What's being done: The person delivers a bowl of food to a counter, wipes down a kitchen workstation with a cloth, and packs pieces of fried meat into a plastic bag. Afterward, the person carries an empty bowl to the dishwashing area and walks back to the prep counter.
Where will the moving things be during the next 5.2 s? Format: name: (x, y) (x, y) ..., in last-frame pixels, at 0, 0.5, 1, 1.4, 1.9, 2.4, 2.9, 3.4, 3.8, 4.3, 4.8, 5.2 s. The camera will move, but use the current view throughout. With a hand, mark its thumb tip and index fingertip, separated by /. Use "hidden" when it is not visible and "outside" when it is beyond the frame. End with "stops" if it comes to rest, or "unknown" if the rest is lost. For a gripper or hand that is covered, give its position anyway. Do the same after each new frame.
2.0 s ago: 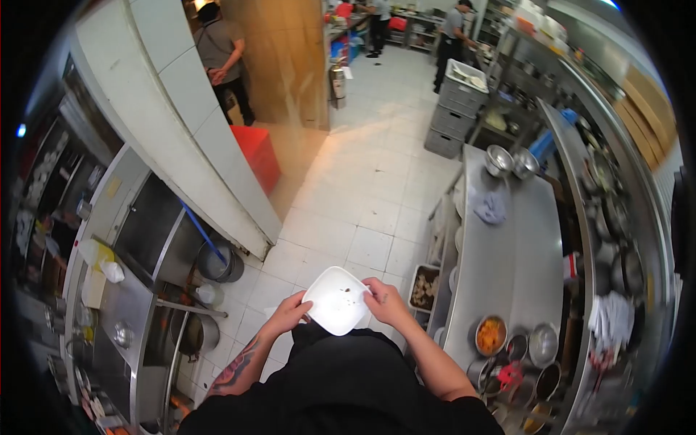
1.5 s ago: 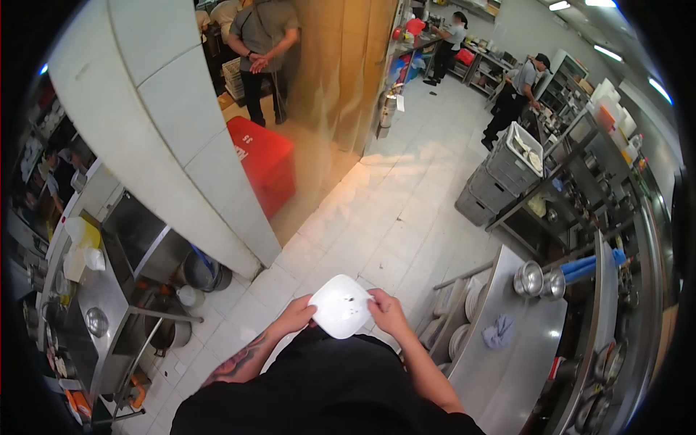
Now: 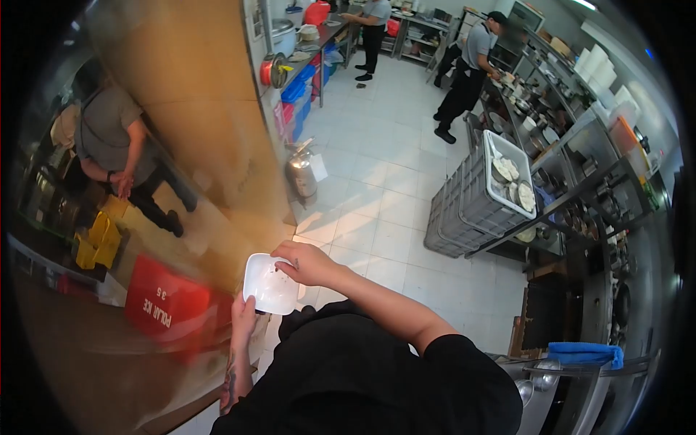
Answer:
white square bowl: (271, 284) (302, 274) (344, 255) (373, 209) (398, 110) (424, 99) (437, 84) (470, 101) (466, 144) (463, 191) (468, 284) (457, 344)
left hand: (252, 294)/(256, 285) (284, 284)/(289, 280) (327, 263)/(333, 259) (361, 215)/(364, 212) (387, 109)/(389, 110) (416, 96)/(417, 98) (428, 79)/(430, 81) (462, 93)/(465, 96) (462, 132)/(463, 138) (464, 176)/(462, 183) (475, 271)/(472, 276) (466, 330)/(461, 334)
right hand: (280, 263)/(277, 256) (315, 254)/(312, 246) (378, 232)/(373, 226) (425, 177)/(422, 174) (444, 266)/(442, 271) (448, 191)/(446, 194) (445, 163)/(447, 166) (381, 180)/(382, 184) (383, 207)/(388, 216) (351, 199)/(348, 206) (363, 200)/(358, 208) (350, 233)/(350, 238)

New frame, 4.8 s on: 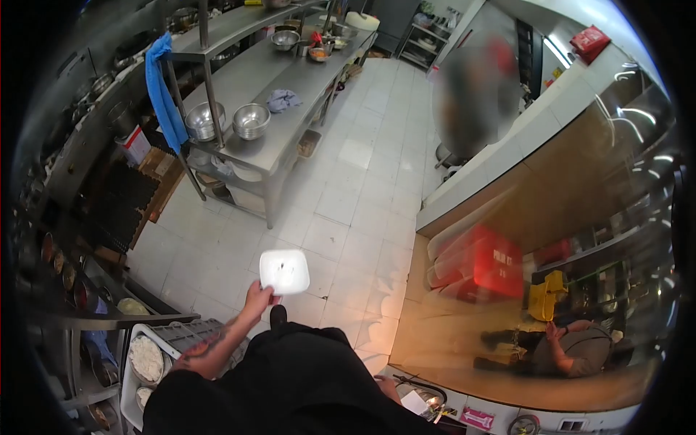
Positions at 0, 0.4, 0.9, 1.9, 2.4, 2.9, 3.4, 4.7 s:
white square bowl: (284, 272) (317, 209) (299, 163) (356, 208) (398, 194) (422, 186) (429, 191) (399, 203)
pale lavender wiping cloth: (283, 100) (283, 100) (283, 100) (272, 102) (290, 119) (317, 41) (284, 109) (257, 170)
left hand: (271, 285)/(271, 280) (306, 220)/(306, 218) (294, 177)/(293, 174) (368, 193)/(363, 206) (405, 181)/(401, 191) (432, 176)/(428, 185) (435, 178)/(430, 188) (412, 189)/(407, 199)
right hand: (373, 379)/(374, 372) (390, 343)/(387, 340) (395, 195)/(394, 193) (275, 99)/(266, 102) (296, 115)/(287, 115) (327, 37)/(321, 28) (333, 159)/(331, 165) (252, 174)/(244, 176)

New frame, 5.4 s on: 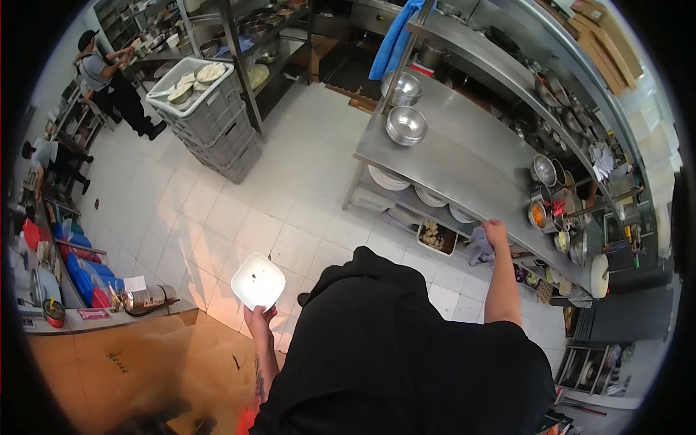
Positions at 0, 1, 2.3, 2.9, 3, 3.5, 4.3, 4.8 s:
white square bowl: (258, 283) (346, 307) (374, 383) (352, 374) (348, 374) (339, 364) (228, 363) (216, 413)
pale lavender wiping cloth: (482, 245) (406, 169) (511, 210) (468, 170) (468, 170) (468, 170) hidden hidden
left hand: (262, 304)/(256, 294) (361, 328)/(349, 322) (388, 395)/(377, 391) (370, 387)/(358, 383) (367, 386)/(355, 382) (360, 374)/(350, 370) (239, 382)/(232, 376) (224, 427)/(222, 424)
right hand: (484, 219)/(485, 223) (402, 175)/(403, 159) (515, 203)/(517, 197) (408, 211)/(406, 208) (385, 230)/(383, 227) (340, 282)/(335, 283) (241, 328)/(236, 324) (180, 403)/(182, 406)

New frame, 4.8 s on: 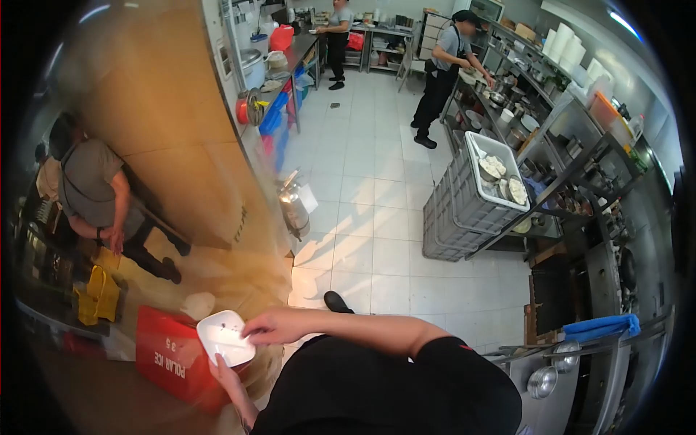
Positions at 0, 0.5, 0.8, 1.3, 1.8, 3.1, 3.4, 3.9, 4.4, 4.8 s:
white square bowl: (226, 338) (202, 327) (169, 339) (170, 376) (151, 379) (92, 285) (98, 280) stops
clear plastic strip curtain: (163, 250) (142, 278) (157, 257) (191, 183) (197, 426) hidden hidden hidden hidden hidden
left hand: (215, 351)/(215, 344) (191, 343)/(190, 339) (168, 360)/(165, 354) (170, 393)/(170, 392) (157, 377)/(161, 380) (93, 291)/(96, 290) (97, 286)/(100, 285) stops
right hand: (254, 339)/(245, 335) (154, 303)/(129, 277) (132, 221)/(121, 200) (163, 83)/(154, 88) (112, 109)/(111, 104) (129, 251)/(134, 255) (137, 263)/(141, 265) (131, 254)/(136, 253) (116, 245)/(117, 249) (119, 248)/(120, 250)

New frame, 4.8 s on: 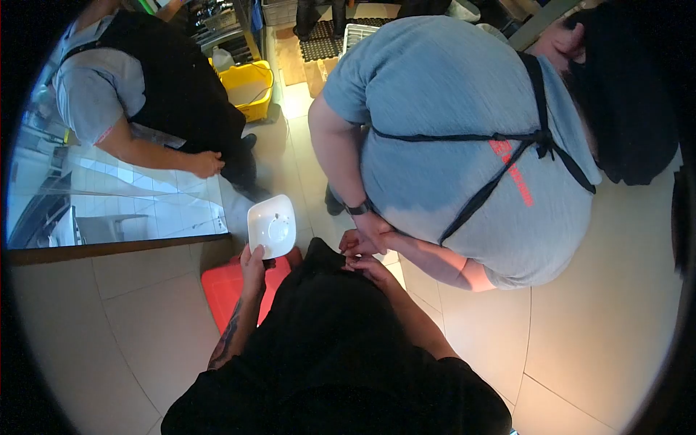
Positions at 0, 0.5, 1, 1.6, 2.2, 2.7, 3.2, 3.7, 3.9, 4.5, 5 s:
white square bowl: (272, 226) (273, 234) (270, 233) (268, 237) (261, 162) (271, 43) (305, 5) outside outside outside (439, 4)
left hand: (260, 243)/(265, 238) (261, 245)/(266, 242) (260, 249)/(264, 245) (257, 248)/(262, 243) (259, 182)/(264, 177) (261, 75)/(266, 76) (285, 35)/(291, 34) outside outside (356, 12)/(357, 15) (412, 16)/(412, 18)
right hand: (352, 261)/(347, 251) (347, 259)/(344, 242) (345, 262)/(339, 245) (349, 255)/(343, 235) (322, 221)/(317, 205) (306, 160)/(309, 147) (319, 135)/(324, 125) (363, 69)/(368, 65) (397, 93)/(399, 94) (404, 117)/(401, 119) (466, 135)/(463, 137)

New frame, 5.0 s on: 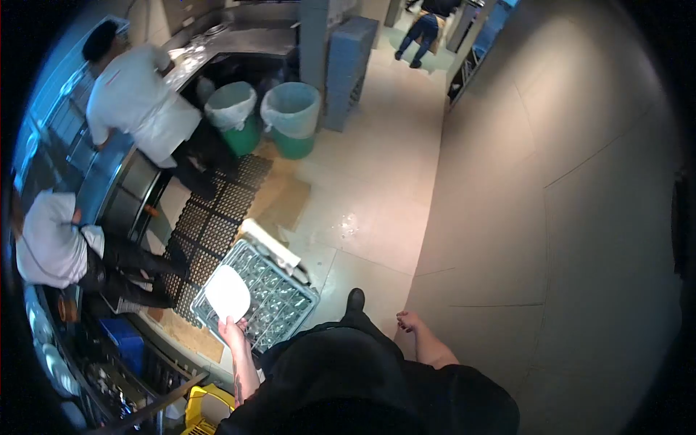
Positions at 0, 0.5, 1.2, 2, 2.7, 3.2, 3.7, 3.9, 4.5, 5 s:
white square bowl: (227, 294) (242, 221) (273, 73) (263, 54) (256, 31) (247, 29) stops
left hand: (227, 312)/(228, 307) (240, 247)/(238, 243) (263, 96)/(265, 94) (255, 70)/(255, 71) (249, 38)/(251, 41) (232, 38)/(226, 38) (282, 159)/(277, 159) (291, 182)/(283, 184) (342, 234)/(330, 242) (388, 313)/(373, 313)
right hand: (396, 315)/(394, 314) (388, 200)/(386, 197) (425, 216)/(425, 216) (386, 119)/(383, 119) (375, 127)/(376, 132) (376, 122)/(379, 128) (382, 127)/(380, 130) (387, 129)/(382, 127) (402, 139)/(400, 143) (399, 164)/(394, 167)

